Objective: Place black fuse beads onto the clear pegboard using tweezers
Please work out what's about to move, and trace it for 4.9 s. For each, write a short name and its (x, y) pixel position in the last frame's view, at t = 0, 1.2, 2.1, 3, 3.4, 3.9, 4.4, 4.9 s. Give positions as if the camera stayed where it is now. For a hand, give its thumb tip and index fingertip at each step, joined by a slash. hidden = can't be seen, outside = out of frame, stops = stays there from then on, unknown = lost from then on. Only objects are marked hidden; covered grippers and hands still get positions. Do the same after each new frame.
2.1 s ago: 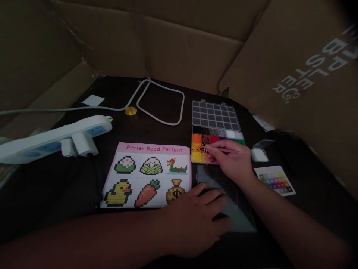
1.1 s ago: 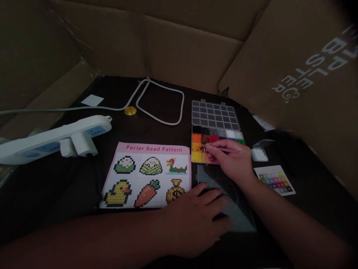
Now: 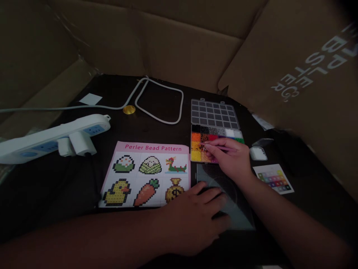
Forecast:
pink tweezers: (220, 147) (221, 146) (301, 153) (302, 171) (299, 167) (317, 163) (312, 162) (304, 150)
left hand: (220, 237)/(226, 220) (221, 237)/(226, 220) (219, 232)/(227, 217) (211, 223)/(228, 215) (212, 222)/(228, 214) (210, 222)/(228, 214) (211, 220)/(229, 214) (224, 230)/(227, 214)
right hand: (205, 144)/(207, 144) (206, 144)/(209, 144) (291, 143)/(282, 144) (286, 163)/(285, 162) (288, 162)/(287, 160) (323, 160)/(318, 160) (318, 158)/(312, 159) (316, 147)/(305, 148)

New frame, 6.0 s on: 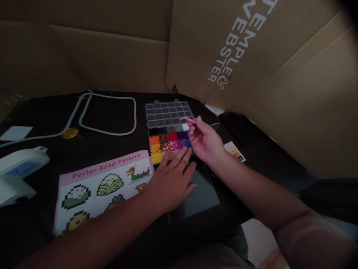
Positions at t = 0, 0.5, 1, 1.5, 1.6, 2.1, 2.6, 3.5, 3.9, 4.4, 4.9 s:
pink tweezers: (192, 121) (230, 120) (278, 164) (270, 164) (270, 163) (270, 164) (271, 166) (274, 171) (274, 171) (269, 163) (227, 144)
left hand: (196, 182)/(196, 163) (220, 225)/(222, 212) (222, 238)/(222, 211) (222, 239)/(222, 210) stops
right hand: (198, 116)/(196, 120) (238, 115)/(232, 119) (270, 159)/(269, 158) (260, 157)/(261, 158) stops

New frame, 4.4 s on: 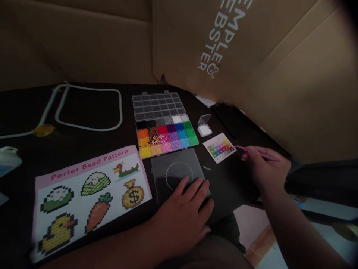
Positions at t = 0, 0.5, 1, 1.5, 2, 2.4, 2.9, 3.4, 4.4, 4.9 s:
pink tweezers: (257, 152) (216, 136) (207, 138) (194, 140) (202, 140) stops
right hand: (248, 146)/(248, 147) (205, 133)/(203, 134) (197, 136)/(197, 136) (184, 140)/(184, 143) (192, 140)/(193, 140) stops

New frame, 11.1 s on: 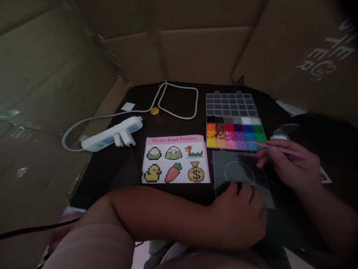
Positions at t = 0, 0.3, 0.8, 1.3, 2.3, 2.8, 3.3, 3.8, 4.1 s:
pink tweezers: (277, 149) (274, 154) (276, 150) (275, 150) (278, 147) (280, 142) (278, 141) stops
left hand: (268, 226)/(261, 201) (268, 229)/(262, 202) (267, 230)/(261, 206) (266, 228)/(263, 206) stops
right hand: (267, 149)/(265, 144) (262, 151)/(259, 148) (265, 149)/(259, 148) (264, 149)/(260, 150) (272, 152)/(267, 143) (278, 144)/(276, 137) (280, 142)/(276, 141) unknown

